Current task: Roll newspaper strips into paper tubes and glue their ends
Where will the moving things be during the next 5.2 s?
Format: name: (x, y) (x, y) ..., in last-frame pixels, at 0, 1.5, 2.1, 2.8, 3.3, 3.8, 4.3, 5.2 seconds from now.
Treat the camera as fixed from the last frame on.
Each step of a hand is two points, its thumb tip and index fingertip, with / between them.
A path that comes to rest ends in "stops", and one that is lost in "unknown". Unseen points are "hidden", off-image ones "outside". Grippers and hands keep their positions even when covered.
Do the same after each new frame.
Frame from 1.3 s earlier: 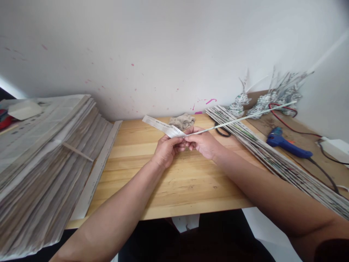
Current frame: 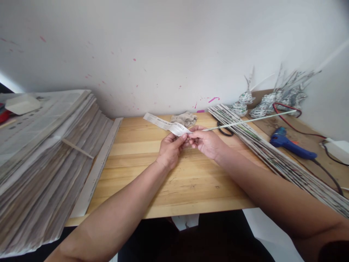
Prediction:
partly rolled newspaper tube: (195, 132) (193, 130) (194, 131) (193, 130) (190, 132) (190, 135) (192, 138) (193, 139)
left hand: (190, 135)/(186, 132) (186, 130)/(185, 132) (186, 130)/(184, 132) (185, 130)/(184, 130) (184, 130)/(181, 133) (187, 133)/(184, 133) (190, 135)/(187, 135) (192, 139)/(189, 136)
right hand: (189, 136)/(191, 132) (184, 133)/(187, 131) (184, 133)/(187, 133) (185, 132)/(188, 130) (179, 138)/(186, 144) (189, 136)/(189, 136) (189, 138)/(189, 137) (194, 139)/(194, 142)

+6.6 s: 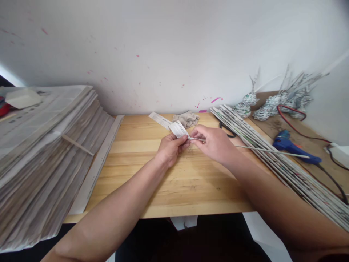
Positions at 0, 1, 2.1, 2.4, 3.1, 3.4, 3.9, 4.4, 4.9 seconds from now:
right hand: (194, 140)/(192, 138) (194, 137)/(193, 139) (193, 140)/(195, 144) (193, 141)/(197, 149) (190, 142)/(196, 148) (193, 141)/(197, 148) (193, 140)/(194, 153) (180, 124)/(181, 122) (180, 124)/(183, 124)

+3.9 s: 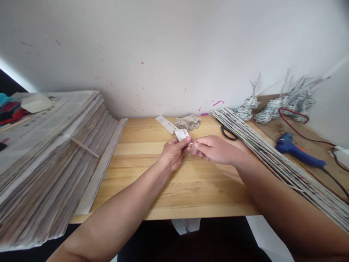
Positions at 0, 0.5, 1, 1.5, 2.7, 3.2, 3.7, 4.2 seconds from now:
left hand: (192, 137)/(189, 137) (190, 135)/(186, 136) (188, 135)/(185, 136) (188, 134)/(183, 135) (187, 133)/(184, 134) (185, 132)/(184, 133) (183, 134)/(183, 133) (182, 133)/(183, 133)
right hand: (195, 143)/(196, 155) (182, 127)/(183, 125) (182, 127)/(185, 127) (193, 144)/(192, 144) stops

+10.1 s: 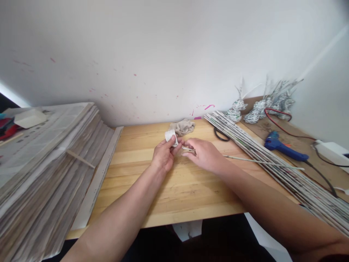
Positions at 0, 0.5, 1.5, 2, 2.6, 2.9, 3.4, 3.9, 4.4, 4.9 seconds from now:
partly rolled newspaper tube: (186, 148) (186, 148) (185, 147) (184, 145) (185, 146) (185, 146) (184, 147) (186, 142) (186, 145) (189, 136)
left hand: (175, 137)/(176, 136) (174, 137)/(176, 135) (173, 136)/(176, 136) (174, 136)/(177, 136) (177, 138)/(175, 137) (177, 136)/(176, 136) (176, 134)/(173, 134) (171, 130)/(167, 131) (155, 119)/(162, 117) (172, 129)/(176, 134)
right hand: (185, 150)/(187, 151) (186, 148)/(188, 152) (186, 147)/(188, 151) (186, 147)/(188, 151) (188, 148)/(184, 149) (187, 148)/(188, 151) (186, 148)/(186, 149) (188, 143)/(190, 146) (186, 146)/(188, 148) (193, 138)/(192, 140)

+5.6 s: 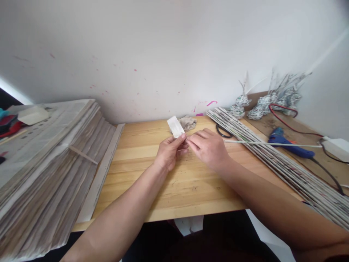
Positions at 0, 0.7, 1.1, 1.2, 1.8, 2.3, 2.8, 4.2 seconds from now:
left hand: (186, 134)/(185, 138) (186, 135)/(182, 135) (186, 134)/(180, 135) (185, 134)/(180, 136) (180, 134)/(180, 134) (176, 132)/(177, 133) (176, 133)/(178, 133) (175, 132)/(174, 131)

